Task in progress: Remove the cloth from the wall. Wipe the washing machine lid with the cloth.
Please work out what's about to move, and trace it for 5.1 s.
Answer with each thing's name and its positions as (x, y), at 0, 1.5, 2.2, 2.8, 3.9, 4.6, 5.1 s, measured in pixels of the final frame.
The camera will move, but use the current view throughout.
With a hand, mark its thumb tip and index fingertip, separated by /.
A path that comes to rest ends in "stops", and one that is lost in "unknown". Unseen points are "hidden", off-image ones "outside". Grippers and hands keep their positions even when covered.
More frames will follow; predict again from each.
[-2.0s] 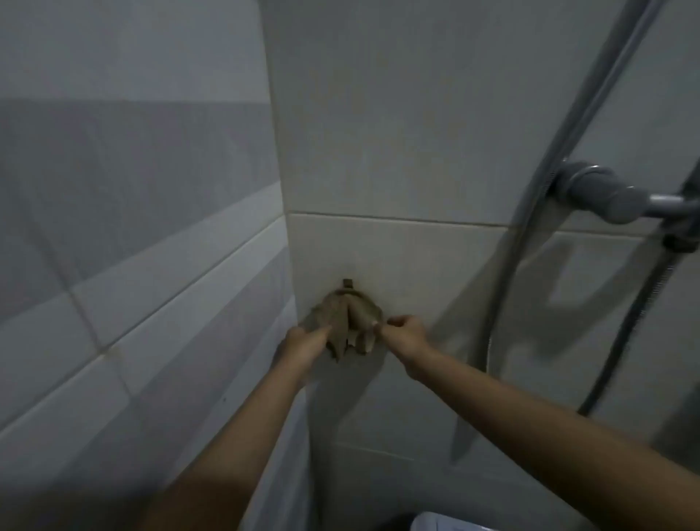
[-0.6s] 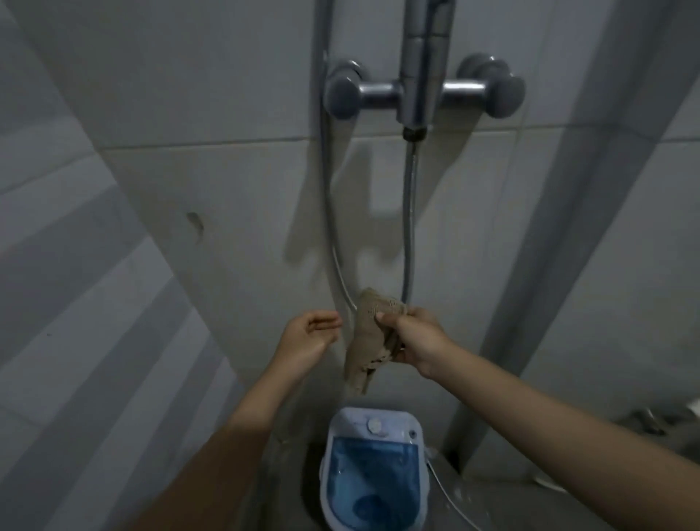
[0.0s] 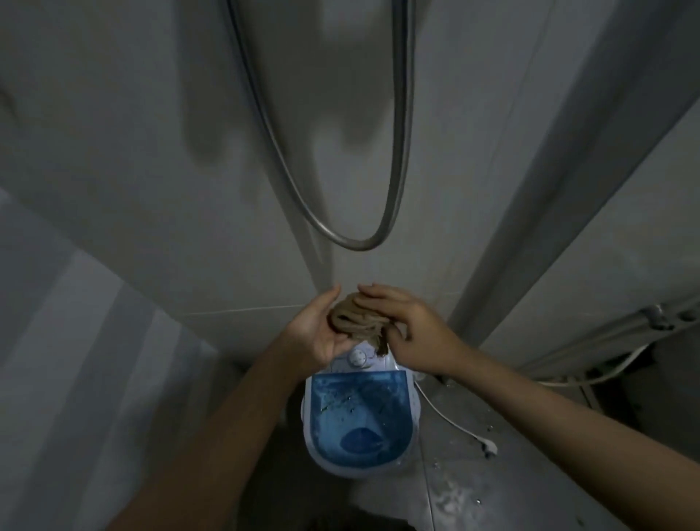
brown cloth: (360, 319) (334, 351) (312, 397) (323, 458) (401, 395) (403, 368) (414, 427)
left hand: (346, 286)/(369, 302) (320, 482)/(307, 399) (326, 464)/(314, 391) (323, 469)/(308, 390) (337, 480)/(315, 400) (337, 477)/(314, 398) (337, 483)/(315, 399)
right hand: (391, 326)/(356, 295) (341, 355)/(341, 347) (327, 407)/(307, 393) (330, 464)/(312, 450) (410, 407)/(395, 389) (412, 382)/(401, 364) (415, 441)/(409, 423)

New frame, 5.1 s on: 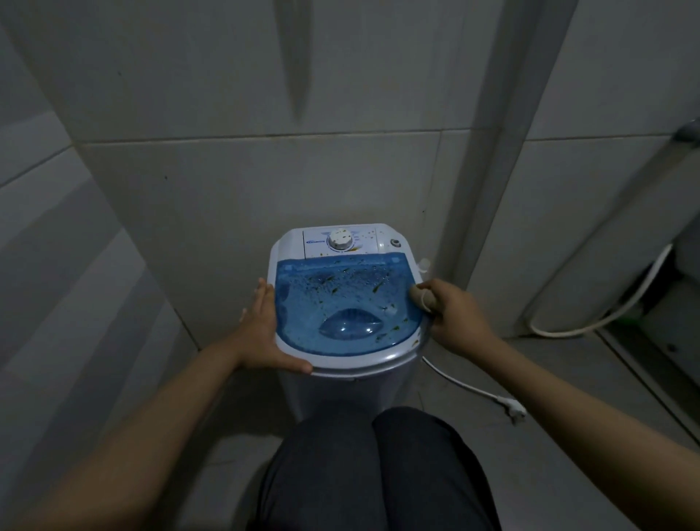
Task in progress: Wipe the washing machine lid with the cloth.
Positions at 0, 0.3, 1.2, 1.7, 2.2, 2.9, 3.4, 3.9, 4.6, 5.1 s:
brown cloth: (424, 299) (407, 332) (294, 225) (295, 245) (320, 220) (324, 247) (340, 251) (319, 240) (357, 240) (338, 247)
right hand: (428, 320)/(417, 296) (422, 362)/(412, 327) (313, 241)/(303, 220) (310, 250)/(299, 237) (336, 229)/(318, 215) (334, 245)/(326, 234) (346, 246)/(333, 237) (321, 236)/(308, 233) (367, 238)/(353, 227) (354, 253)/(327, 242)

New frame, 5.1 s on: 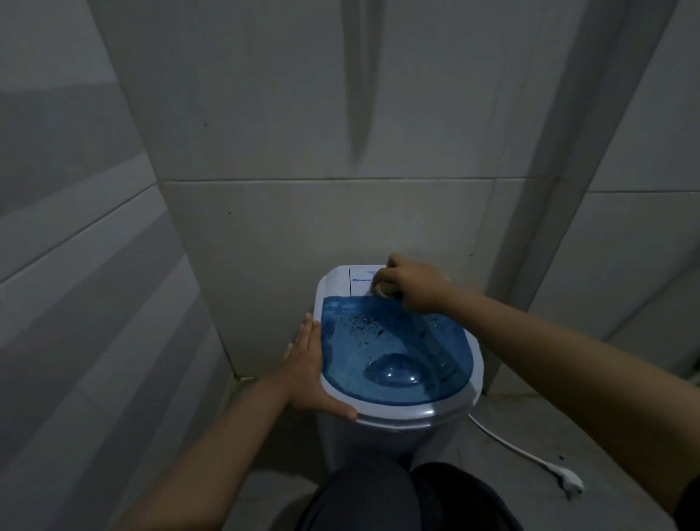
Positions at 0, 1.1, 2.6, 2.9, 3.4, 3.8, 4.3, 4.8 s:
brown cloth: (386, 289) (417, 292) (454, 337) (463, 352) (423, 398) (372, 361) (326, 322) (336, 383)
left hand: (360, 415)/(325, 314) (360, 415)/(327, 314) (360, 419)/(322, 316) (359, 420)/(324, 315) (360, 419)/(327, 315) (345, 407)/(325, 316) (338, 403)/(320, 317) (341, 404)/(320, 320)
right hand: (403, 295)/(376, 282) (427, 293)/(406, 281) (467, 351)/(446, 323) (472, 367)/(458, 341) (439, 405)/(433, 383) (387, 377)/(362, 354) (342, 318)/(332, 308) (344, 386)/(318, 366)

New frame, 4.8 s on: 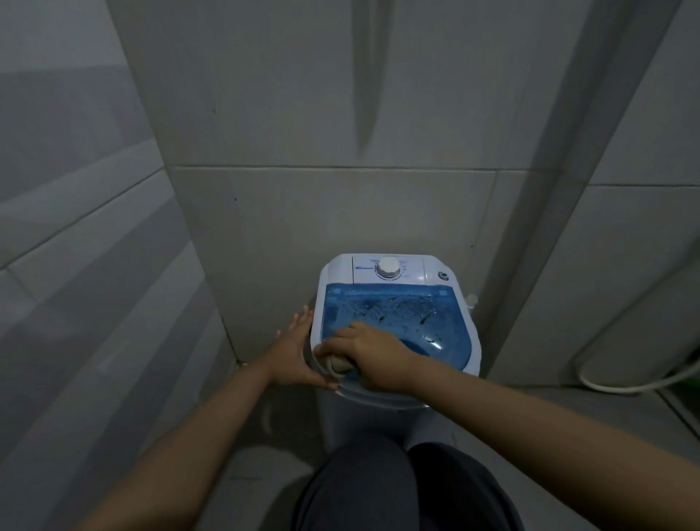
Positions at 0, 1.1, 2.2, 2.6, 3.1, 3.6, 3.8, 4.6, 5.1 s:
brown cloth: (338, 365) (356, 281) (388, 281) (391, 308) (413, 299) (415, 300) (417, 329) (436, 311) (417, 374)
left hand: (342, 384)/(323, 305) (377, 370)/(341, 288) stops
right hand: (345, 367)/(320, 348) (376, 287)/(357, 274) (407, 291)/(383, 272) (403, 311)/(379, 294) (432, 306)/(400, 290) (432, 311)/(406, 289) (423, 334)/(403, 312) (453, 323)/(430, 300) (425, 381)/(408, 355)

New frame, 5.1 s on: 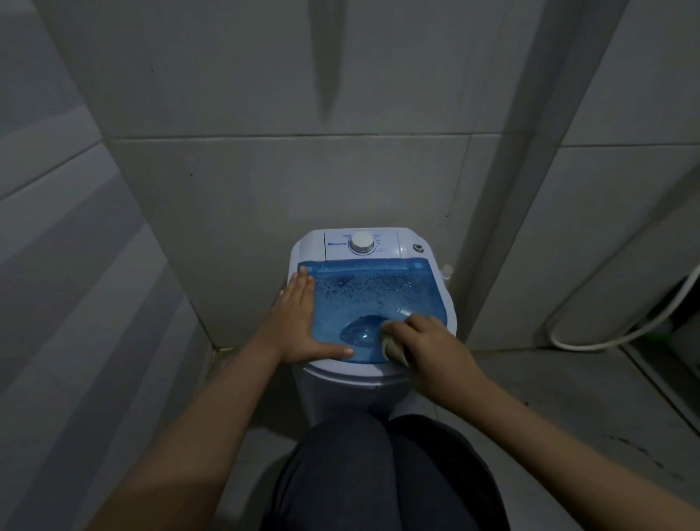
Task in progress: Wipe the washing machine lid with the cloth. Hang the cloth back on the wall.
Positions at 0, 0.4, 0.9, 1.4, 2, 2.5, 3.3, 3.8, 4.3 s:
brown cloth: (394, 349) (352, 327) (369, 324) (399, 302) (387, 243) (350, 149) hidden outside outside
left hand: (354, 351)/(310, 270) (354, 352)/(311, 269) (352, 351)/(312, 271) (354, 351)/(312, 270) (369, 253)/(366, 232) (333, 139)/(338, 141) outside outside outside
right hand: (402, 356)/(384, 330) (360, 334)/(335, 319) (378, 325)/(359, 321) (411, 297)/(382, 294) (391, 244)/(399, 226) (363, 137)/(357, 111) unknown

